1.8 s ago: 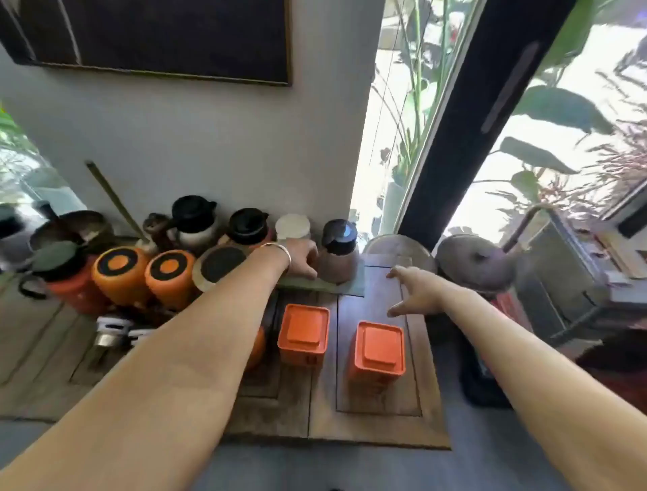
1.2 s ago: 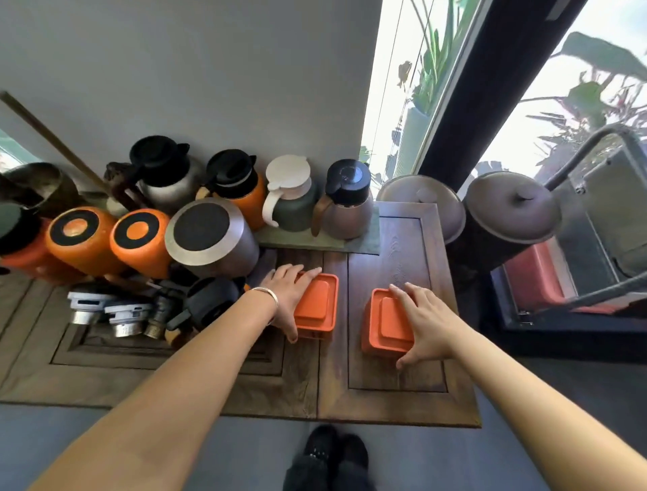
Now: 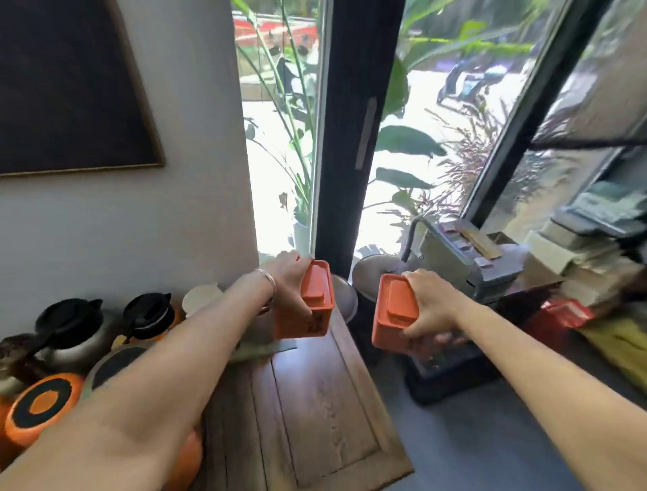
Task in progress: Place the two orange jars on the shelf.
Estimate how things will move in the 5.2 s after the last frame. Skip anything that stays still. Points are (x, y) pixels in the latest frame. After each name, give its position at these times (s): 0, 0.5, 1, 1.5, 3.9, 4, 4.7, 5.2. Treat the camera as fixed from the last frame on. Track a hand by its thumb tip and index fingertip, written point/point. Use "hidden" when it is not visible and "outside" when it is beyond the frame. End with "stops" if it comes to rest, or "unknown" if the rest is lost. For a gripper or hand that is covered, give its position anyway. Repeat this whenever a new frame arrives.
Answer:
orange square tea tin: (305, 302) outside hidden hidden hidden hidden outside outside
orange square tea tin: (398, 315) outside hidden hidden hidden hidden hidden hidden
left hand: (318, 317)/(316, 266) outside unknown
right hand: (398, 337)/(399, 277) outside unknown

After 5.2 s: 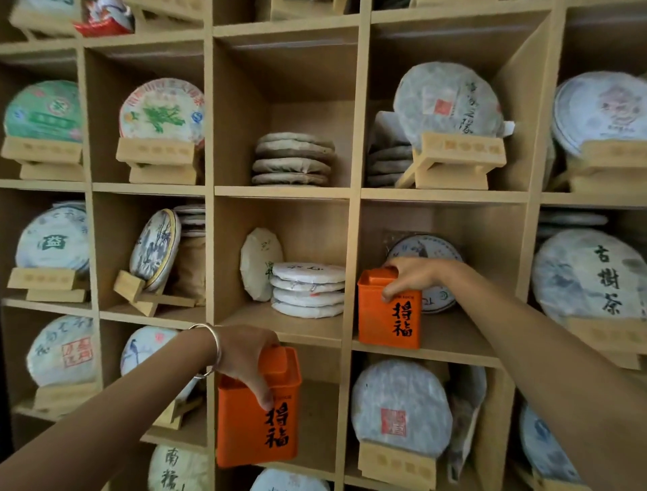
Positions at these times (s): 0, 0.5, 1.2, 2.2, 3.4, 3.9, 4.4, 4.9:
orange square tea tin: (259, 407) (291, 402) (340, 386) (471, 370) (461, 322) (462, 322) (459, 317) (459, 316)
left hand: (274, 406)/(284, 356) (305, 402)/(315, 349) (354, 378)/(366, 325) (444, 359)/(452, 294) (442, 309)/(457, 277) (436, 314)/(441, 277) (436, 308)/(440, 276) (437, 305)/(438, 283)
right hand: (382, 301)/(382, 274) (383, 298)/(381, 276) (402, 277)/(396, 255) (496, 384)/(479, 310) (464, 319)/(465, 291) (472, 335)/(479, 282) (481, 318)/(473, 286) (487, 305)/(475, 288)

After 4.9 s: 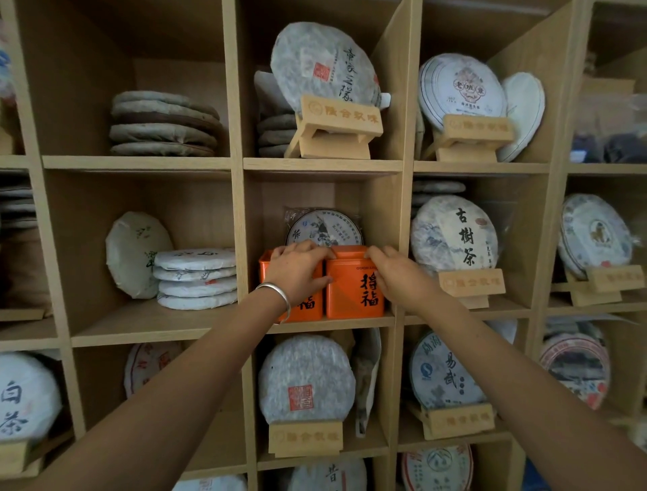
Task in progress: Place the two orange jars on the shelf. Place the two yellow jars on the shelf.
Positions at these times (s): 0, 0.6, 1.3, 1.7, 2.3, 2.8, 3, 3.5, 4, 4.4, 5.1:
left hand: (332, 276)/(333, 254) (329, 276)/(332, 241) (307, 351)/(310, 309) (314, 355)/(319, 315) (306, 360)/(316, 324) (389, 373)/(402, 329) (501, 417)/(511, 366) unknown
right hand: (376, 270)/(366, 255) (377, 271)/(370, 243) (340, 366)/(333, 313) (339, 364)/(333, 312) (344, 363)/(342, 318) (443, 382)/(446, 338) (576, 449)/(592, 393) unknown

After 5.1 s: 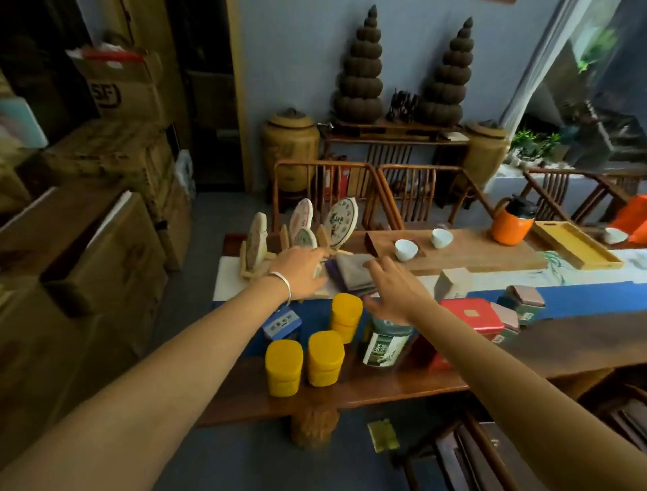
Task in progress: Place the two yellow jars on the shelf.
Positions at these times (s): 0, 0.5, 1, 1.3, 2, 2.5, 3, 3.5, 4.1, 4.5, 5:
yellow tea jar: (284, 368) (285, 369) (289, 370) (282, 368) outside hidden hidden hidden hidden hidden hidden
yellow tea jar: (326, 358) (323, 360) (319, 365) (319, 360) (110, 272) hidden hidden hidden hidden hidden hidden
left hand: (326, 276)/(325, 255) (297, 353)/(293, 326) (290, 384)/(289, 340) (288, 378)/(281, 338) (1, 322)/outside unknown
right hand: (363, 298)/(367, 267) (327, 371)/(316, 320) (326, 377)/(312, 330) (326, 371)/(310, 325) (117, 287)/(71, 221) unknown

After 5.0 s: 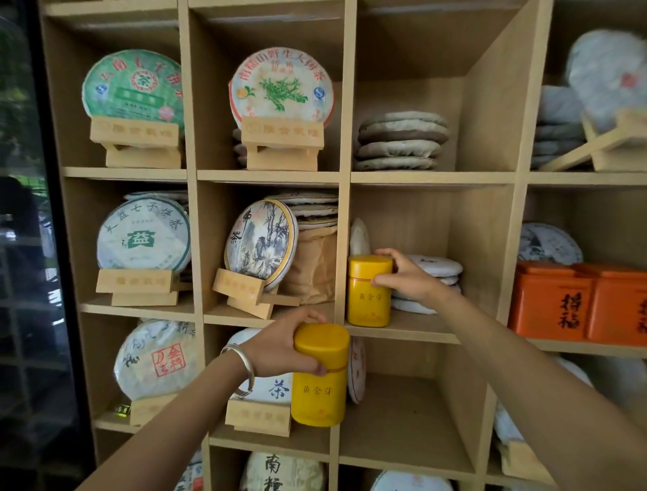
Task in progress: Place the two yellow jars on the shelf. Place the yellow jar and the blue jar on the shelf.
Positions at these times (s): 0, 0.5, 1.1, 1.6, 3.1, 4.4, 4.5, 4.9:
yellow tea jar: (319, 375) (330, 362) (413, 345) (438, 296) (416, 294) stops
left hand: (325, 369)/(329, 319) (336, 355)/(339, 307) (429, 341)/(417, 285) (424, 323)/(412, 292) (406, 320)/(396, 315) (455, 382)/(447, 359) (504, 414)/(500, 375) unknown
right hand: (369, 280)/(372, 253) (388, 267)/(398, 237) (415, 367)/(417, 317) (438, 307)/(447, 276) (426, 328)/(434, 311) (498, 398)/(511, 364) (552, 432)/(577, 395) unknown

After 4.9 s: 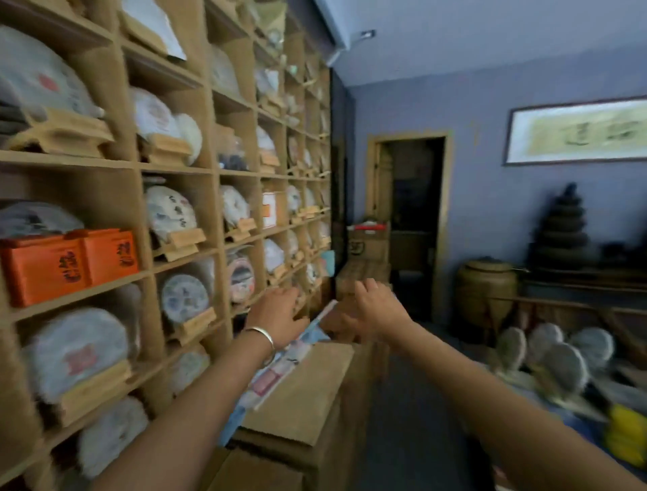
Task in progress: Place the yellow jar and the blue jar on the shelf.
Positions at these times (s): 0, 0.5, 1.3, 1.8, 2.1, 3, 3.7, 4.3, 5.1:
yellow tea jar: (627, 435) (627, 435) (627, 435) (628, 429) (624, 444) (533, 381) (360, 362) (147, 356) outside
blue patterned tea tin: hidden (562, 427) (562, 427) (565, 421) (559, 432) (490, 371) (313, 415) outside outside
left hand: (309, 315)/(300, 298) (646, 351)/(633, 323) (626, 373)/(610, 358) (580, 404)/(557, 387) (576, 433)/(545, 405) (507, 367)/(484, 350) (357, 404)/(324, 374) (79, 474)/(46, 431) outside
right hand: (338, 315)/(353, 290) outside outside (627, 415)/(626, 392) (628, 438)/(618, 408) (550, 374)/(517, 350) (383, 358)/(344, 327) (160, 353)/(119, 309) outside

